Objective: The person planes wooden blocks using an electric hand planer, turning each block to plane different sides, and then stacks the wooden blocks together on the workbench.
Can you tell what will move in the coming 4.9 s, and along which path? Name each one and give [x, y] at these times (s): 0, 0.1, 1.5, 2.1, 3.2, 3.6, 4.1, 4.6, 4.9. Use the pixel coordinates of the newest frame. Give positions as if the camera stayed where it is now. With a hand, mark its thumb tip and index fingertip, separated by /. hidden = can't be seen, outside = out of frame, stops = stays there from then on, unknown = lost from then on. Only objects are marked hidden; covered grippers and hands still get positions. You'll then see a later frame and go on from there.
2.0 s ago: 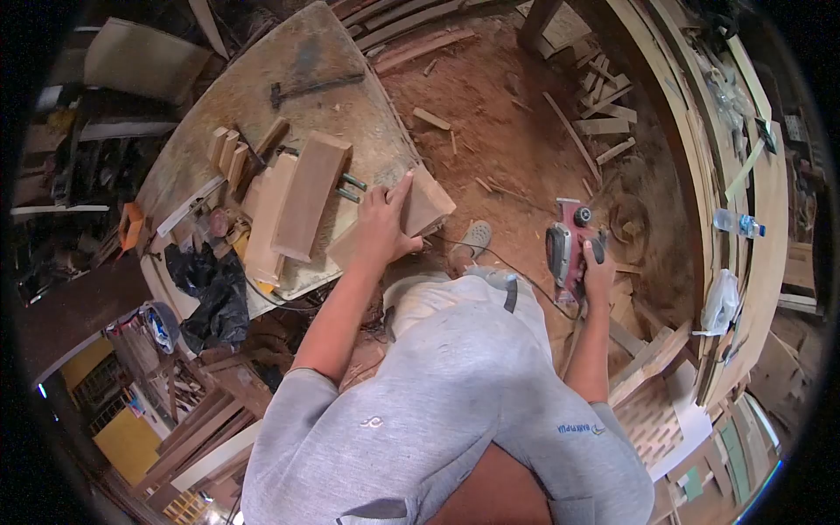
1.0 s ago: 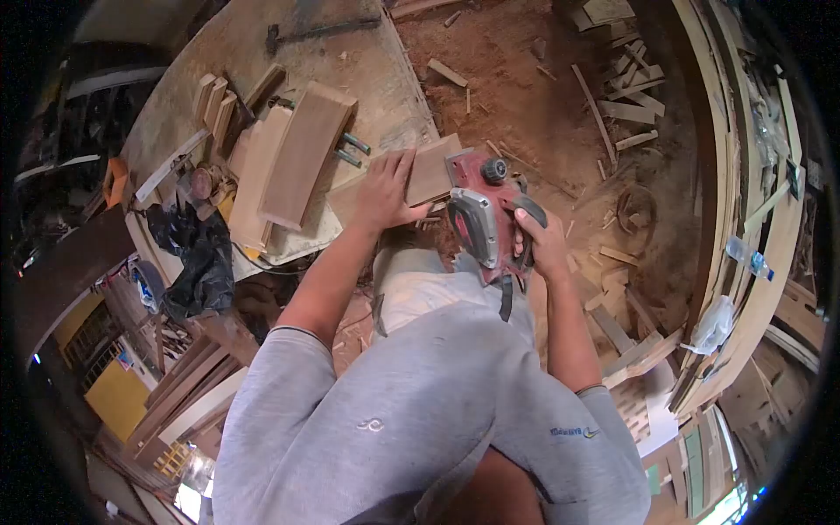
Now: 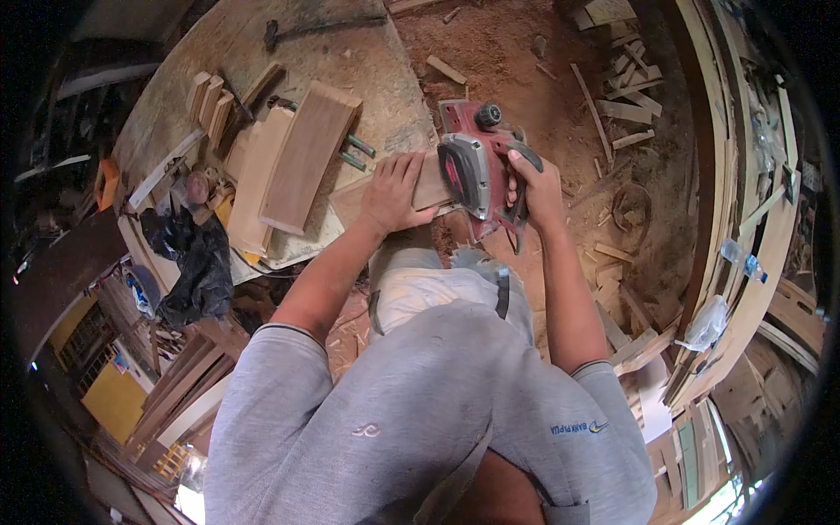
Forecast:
red electric hand planer: [478, 171] [479, 169] [571, 181] [610, 279] [596, 243] [537, 249] [507, 218] [494, 181] [490, 173]
brown beveled wooden plank: [400, 188] [401, 186] [420, 186] [420, 245] [399, 258] [420, 196] [409, 196] [402, 197] [402, 197]
left hand: [433, 209]/[421, 149] [433, 208]/[421, 150] [438, 213]/[427, 150] [437, 289]/[378, 215] [425, 291]/[378, 215] [439, 217]/[434, 160] stops
right hand: [512, 152]/[512, 173] [511, 148]/[512, 170] [601, 171]/[588, 177] [642, 269]/[631, 270] [615, 240]/[608, 249] [566, 246]/[562, 252] [537, 211]/[536, 221] [525, 172]/[529, 188] [522, 159]/[525, 175]

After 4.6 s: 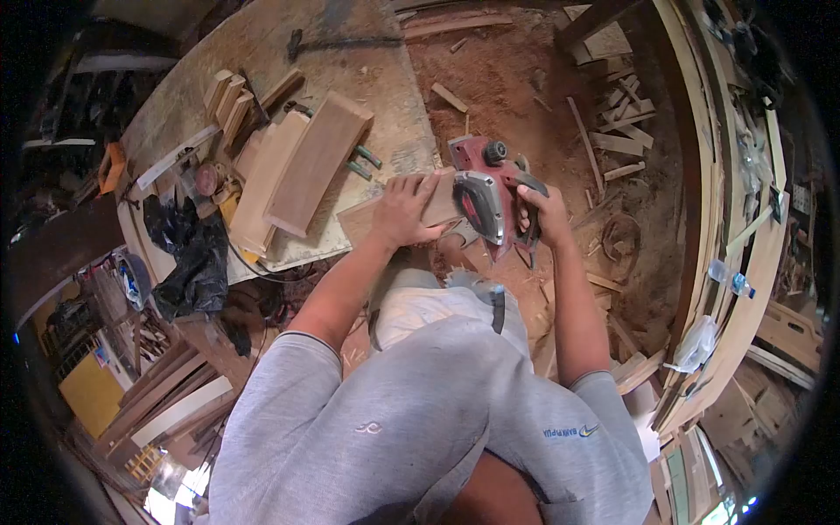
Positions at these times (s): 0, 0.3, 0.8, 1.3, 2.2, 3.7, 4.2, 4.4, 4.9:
red electric hand planer: [492, 194] [489, 187] [483, 170] [520, 187] [576, 271] [362, 168] [194, 251] [185, 258] [182, 230]
brown beveled wooden plank: [404, 206] [404, 206] [406, 205] [415, 203] [409, 211] [180, 276] [184, 311] [190, 327] [211, 334]
left hand: [442, 228]/[437, 170] [441, 228]/[436, 170] [441, 227]/[437, 169] [441, 227]/[437, 170] [464, 223]/[486, 209] [212, 299]/[160, 289] [211, 326]/[173, 324] [216, 337]/[181, 340] [234, 346]/[201, 343]
right hand: [521, 187]/[524, 203] [518, 175]/[521, 191] [512, 154]/[515, 168] [551, 181]/[540, 190] [594, 278]/[592, 288] [333, 174]/[350, 179] [165, 267]/[179, 258] [162, 267]/[170, 263] [160, 250]/[165, 248]

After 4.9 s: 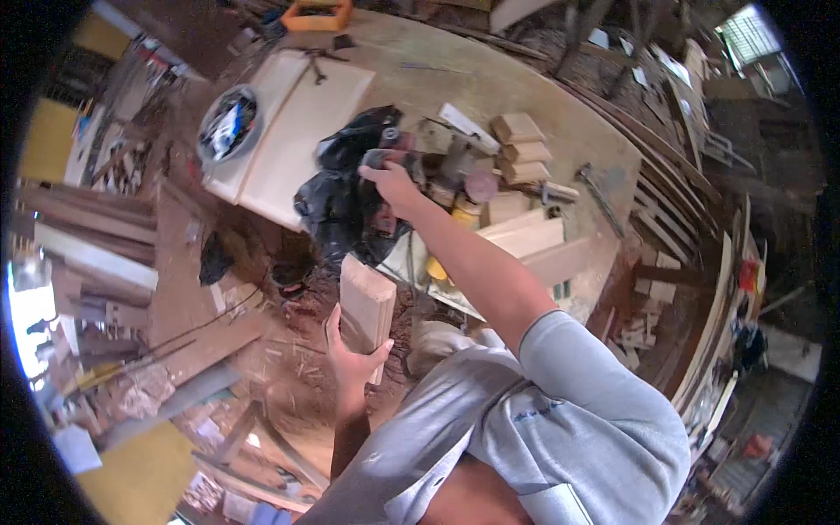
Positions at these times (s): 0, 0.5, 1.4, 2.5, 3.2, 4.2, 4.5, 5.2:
brown beveled wooden plank: [365, 308] [492, 311] [537, 323] [521, 320] [595, 269] [586, 188] stops
brown beveled wooden plank: [558, 262] [558, 262] [546, 264] [542, 270] [573, 163] [591, 168] stops
pale wooden plank: [514, 228] [514, 228] [518, 247] [541, 250] [564, 205] [584, 197] stops
pale wooden plank: [528, 241] [528, 241] [544, 255] [549, 247] [572, 197] [575, 218] stops
small square wooden block: [517, 129] [517, 129] [517, 129] [517, 129] [517, 129] [538, 157] [517, 234] [528, 287]
dark hammer: [600, 199] [600, 199] [600, 199] [600, 199] [600, 199] [611, 221] [596, 229] [608, 269]
left hand: [389, 342]/[338, 305] [481, 345]/[493, 288] [532, 294]/[524, 245] [544, 281]/[528, 234] [583, 171]/[551, 146] [543, 177]/[532, 142] [517, 239]/[512, 228] [538, 281]/[544, 257]
right hand: [362, 167]/[360, 169] [559, 290]/[557, 283] [562, 372]/[574, 348] [544, 347]/[564, 312] [581, 290]/[596, 299] [612, 231]/[626, 217] [599, 240]/[604, 233] [612, 282]/[615, 288]

